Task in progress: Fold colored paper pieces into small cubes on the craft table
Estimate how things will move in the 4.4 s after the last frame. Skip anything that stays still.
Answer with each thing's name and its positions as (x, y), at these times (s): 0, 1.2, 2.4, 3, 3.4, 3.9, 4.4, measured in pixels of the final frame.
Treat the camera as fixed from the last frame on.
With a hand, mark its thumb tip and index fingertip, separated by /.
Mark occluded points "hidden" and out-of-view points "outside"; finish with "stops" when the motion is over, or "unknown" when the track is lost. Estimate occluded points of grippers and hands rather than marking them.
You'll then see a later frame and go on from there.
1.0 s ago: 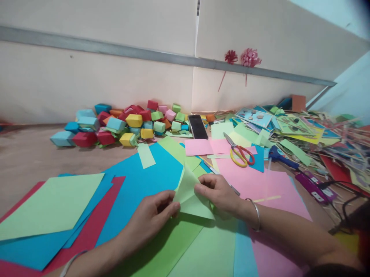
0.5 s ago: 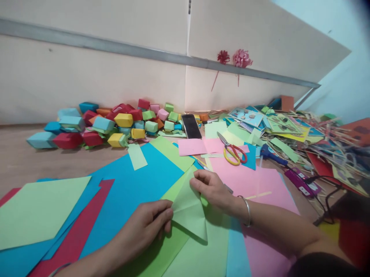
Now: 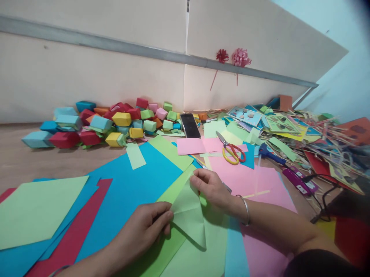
light green creased paper square: (189, 212) (194, 222) (179, 209) (186, 210) (170, 196) (168, 193) (167, 192)
left hand: (176, 210)/(166, 234) (189, 240)/(171, 255) (176, 199)/(162, 219) (165, 209)/(172, 211) (156, 184)/(156, 192) (154, 184)/(156, 187) (157, 182)/(156, 185)
right hand: (187, 177)/(193, 185) (187, 181)/(189, 187) (180, 190)/(194, 197) (176, 190)/(183, 201) (182, 198)/(184, 185) (184, 189)/(188, 195) (185, 189)/(191, 195)

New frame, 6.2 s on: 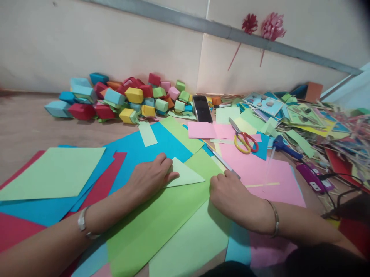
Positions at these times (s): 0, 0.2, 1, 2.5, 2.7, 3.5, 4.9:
light green creased paper square: (182, 174) (182, 174) (174, 175) (186, 168) (188, 157) (186, 167) (183, 165)
left hand: (173, 173)/(166, 170) (174, 173)/(166, 170) (169, 209)/(157, 214) (172, 166)/(167, 165) (171, 162)/(164, 161) (177, 165)/(175, 157) (168, 167)/(175, 166)
right hand: (218, 191)/(221, 201) (214, 185)/(212, 192) (202, 189)/(201, 192) (205, 164)/(205, 165) (204, 159)/(210, 159) (201, 165)/(202, 162) (190, 184)/(191, 165)

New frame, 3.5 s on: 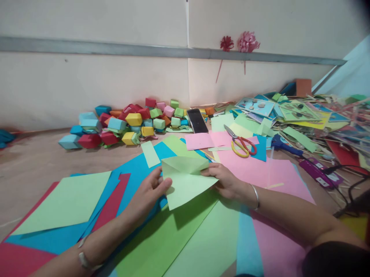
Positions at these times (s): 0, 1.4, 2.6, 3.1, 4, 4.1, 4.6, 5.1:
left hand: (176, 179)/(174, 172) (168, 182)/(175, 181) (163, 180)/(172, 183) (168, 192)/(170, 198) (170, 196)/(172, 201) (175, 197)/(173, 202) (174, 186)/(171, 187) (173, 187)/(174, 181)
right hand: (200, 176)/(200, 173) (190, 197)/(190, 177) (200, 173)/(200, 176) (202, 178)/(206, 185) (200, 186)/(204, 191) (199, 187)/(203, 192) (199, 188)/(203, 193) (193, 188)/(192, 188)

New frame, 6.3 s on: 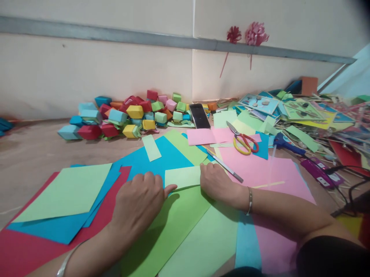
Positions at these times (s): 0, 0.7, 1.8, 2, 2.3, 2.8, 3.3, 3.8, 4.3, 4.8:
light green creased paper square: (183, 178) (187, 174) (186, 186) (183, 182) (182, 180) (184, 170) (183, 165) (183, 165) (183, 173) (180, 193)
left hand: (175, 186)/(155, 188) (184, 186)/(182, 163) (175, 187)/(181, 181) (178, 179)/(177, 176) (172, 173)/(170, 170) (179, 173)/(176, 171) (179, 174)/(173, 167) (177, 170)/(172, 175) (175, 169)/(169, 165) (182, 183)/(178, 189)
right hand: (208, 174)/(205, 177) (198, 169)/(199, 169) (183, 193)/(183, 180) (190, 179)/(189, 175) (196, 175)/(191, 171) (203, 163)/(193, 159) (196, 166)/(196, 159) (197, 164)/(197, 155) (196, 169)/(195, 161) (192, 184)/(189, 172)

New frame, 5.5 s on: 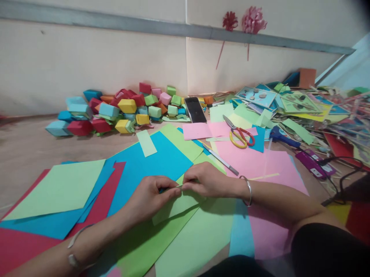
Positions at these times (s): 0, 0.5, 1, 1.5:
light green creased paper square: (178, 203) (169, 189) (175, 160) (179, 170)
left hand: (184, 188)/(180, 197) (176, 180)/(171, 180) (156, 153)/(157, 155) (169, 168)/(163, 174)
right hand: (181, 186)/(187, 189) (189, 169)/(183, 175) (193, 159)/(204, 165) (193, 159)/(195, 163)

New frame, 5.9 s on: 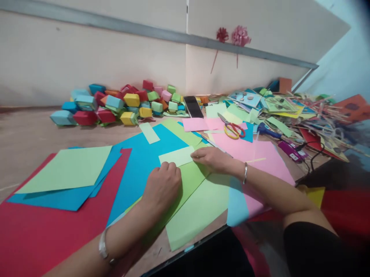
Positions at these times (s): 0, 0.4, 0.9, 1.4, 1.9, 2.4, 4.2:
light green creased paper square: (177, 157) (179, 159) (181, 159) (186, 163) stops
left hand: (168, 175)/(171, 180) (166, 175)/(171, 180) (163, 179)/(167, 184) (174, 174)/(176, 171) (176, 173)/(176, 171) (176, 174)/(177, 170) (172, 177)/(178, 176)
right hand: (197, 161)/(194, 164) (197, 164)/(193, 167) (200, 167)/(195, 170) (197, 160)/(196, 157) (196, 165)/(198, 154) (196, 167)/(198, 153) (196, 170)/(197, 176)

